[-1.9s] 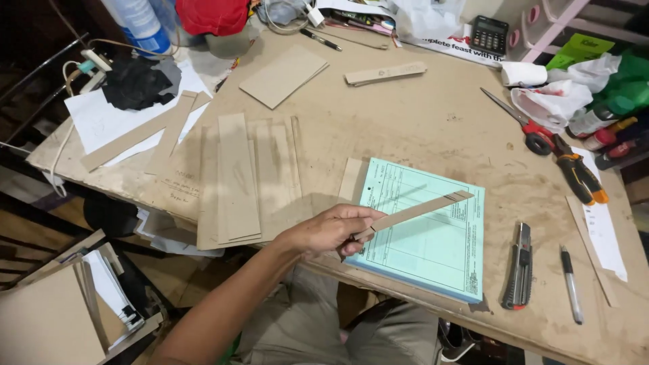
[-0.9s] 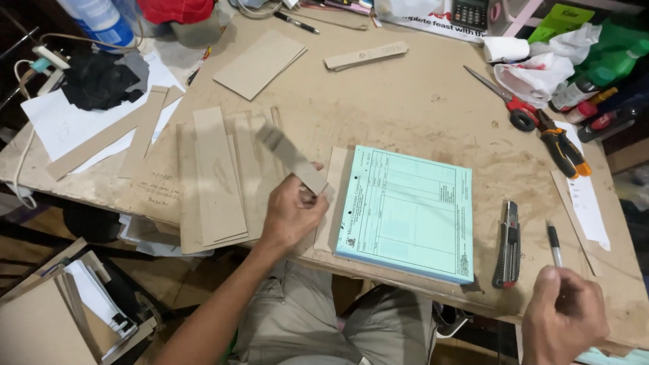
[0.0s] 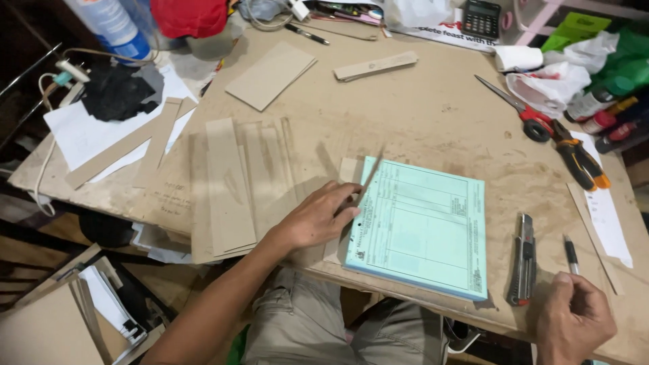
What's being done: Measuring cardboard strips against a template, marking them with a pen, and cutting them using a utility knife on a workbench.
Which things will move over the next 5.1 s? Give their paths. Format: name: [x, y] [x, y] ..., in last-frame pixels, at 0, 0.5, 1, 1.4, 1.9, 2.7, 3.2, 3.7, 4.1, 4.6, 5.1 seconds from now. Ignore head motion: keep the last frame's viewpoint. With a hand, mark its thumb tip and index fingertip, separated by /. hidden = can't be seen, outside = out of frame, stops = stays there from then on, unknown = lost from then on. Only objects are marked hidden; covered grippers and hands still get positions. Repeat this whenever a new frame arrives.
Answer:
narrow cardboard strip with black pen marks: [369, 179] [334, 174] [369, 181] [362, 184] [359, 183] [356, 184] [358, 184] [356, 184] stops
pen with clear barrel and black grip: [573, 264] [573, 264] [573, 264] [573, 264] [573, 264] [573, 264] [573, 264] [579, 272] [485, 243] [377, 211] [373, 209]
left hand: [358, 208]/[362, 191] [335, 205]/[337, 201] [352, 209]/[354, 199] [352, 213]/[359, 193] [356, 215]/[359, 196] [356, 220]/[358, 199] [359, 217]/[361, 199] [359, 219]/[363, 201] [359, 218]/[361, 196] [350, 218]/[353, 194] [350, 217]/[353, 194]
right hand: [567, 277]/[564, 274] [507, 253]/[512, 245] [466, 241]/[478, 226] [465, 240]/[478, 227] [468, 241]/[481, 232] [468, 244]/[481, 232] [468, 244]/[481, 232] [574, 273]/[579, 262] [537, 271]/[536, 241] [389, 216]/[382, 212] [388, 217]/[379, 213]

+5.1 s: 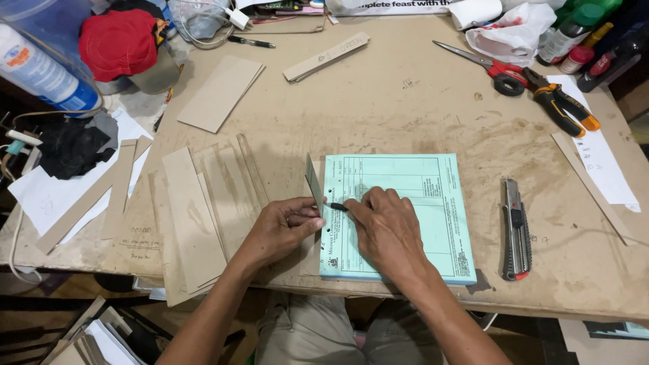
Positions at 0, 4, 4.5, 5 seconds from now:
narrow cardboard strip with black pen marks: [314, 187] [165, 212] stops
green form pad with blue edges: [396, 216] [396, 216] [394, 197] [400, 168]
pen with clear barrel and black grip: [345, 209] [603, 252] stops
left hand: [318, 223]/[320, 198] [353, 301]/[351, 252] [367, 261]/[357, 227] [305, 229]/[313, 206]

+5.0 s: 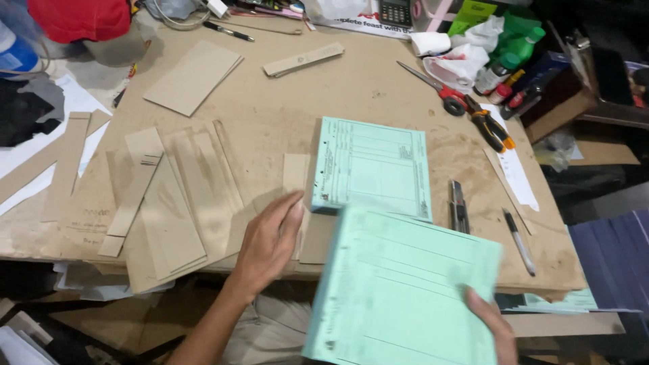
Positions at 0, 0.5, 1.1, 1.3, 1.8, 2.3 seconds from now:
green form pad with blue edges: [408, 294] [369, 281] [368, 274] stops
left hand: [303, 211]/[305, 192] [324, 238]/[315, 211] [356, 243]/[356, 216] [356, 247]/[356, 214] [363, 357]/[355, 283] [366, 343]/[351, 246]
right hand: [455, 283]/[438, 279] [420, 258]/[433, 239] [406, 254]/[422, 230] [392, 245]/[403, 214] [394, 245]/[405, 217] [377, 244]/[382, 210]

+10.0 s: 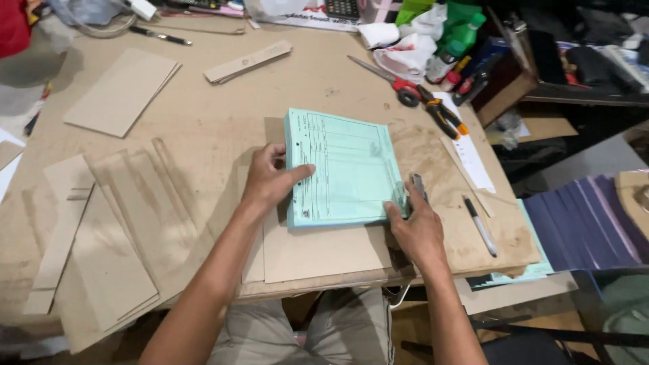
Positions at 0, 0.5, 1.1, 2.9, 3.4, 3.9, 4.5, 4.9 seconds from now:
narrow cardboard strip with black pen marks: [59, 238] [59, 238] [59, 238] [59, 238] [59, 238] [59, 238] [173, 231] [224, 216]
green form pad with blue edges: [343, 168] [373, 220] outside outside hidden hidden hidden hidden
left hand: [313, 170]/[294, 152] [334, 219]/[329, 180] [364, 277]/[364, 239] [325, 247]/[321, 231] [305, 312]/[307, 293] [85, 259]/[51, 239] [184, 230]/[168, 236] [240, 213]/[213, 206]
right hand: [387, 205]/[407, 184] [443, 258]/[432, 236] outside outside unknown

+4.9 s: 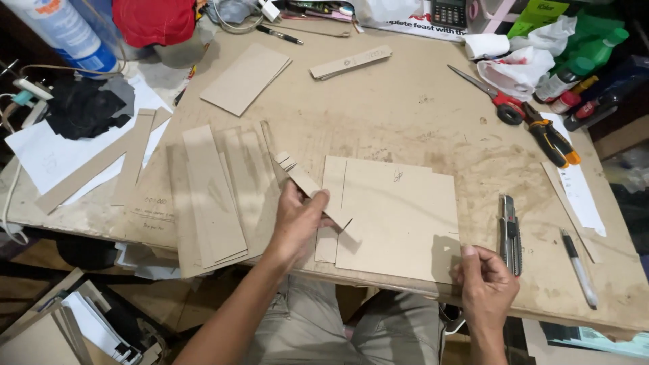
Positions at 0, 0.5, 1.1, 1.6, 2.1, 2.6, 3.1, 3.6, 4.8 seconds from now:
narrow cardboard strip with black pen marks: [314, 192] [323, 203] [351, 214] [359, 213] [366, 232] [365, 226] [391, 269] [403, 278] [418, 257]
left hand: [327, 192]/[303, 183] [331, 194]/[315, 191] [370, 208]/[356, 210] [375, 204]/[359, 194] [360, 210]/[373, 210] [362, 207]/[375, 205] [418, 265]/[409, 249] [387, 285]/[400, 265] [393, 267]/[396, 255]
right hand: [469, 248]/[463, 250] [469, 251]/[464, 250] [470, 250]/[463, 252] [471, 251]/[465, 253] [472, 252]/[466, 254] [470, 252]/[465, 252] [423, 285]/[433, 242] [421, 287]/[419, 253] [414, 276]/[398, 259]

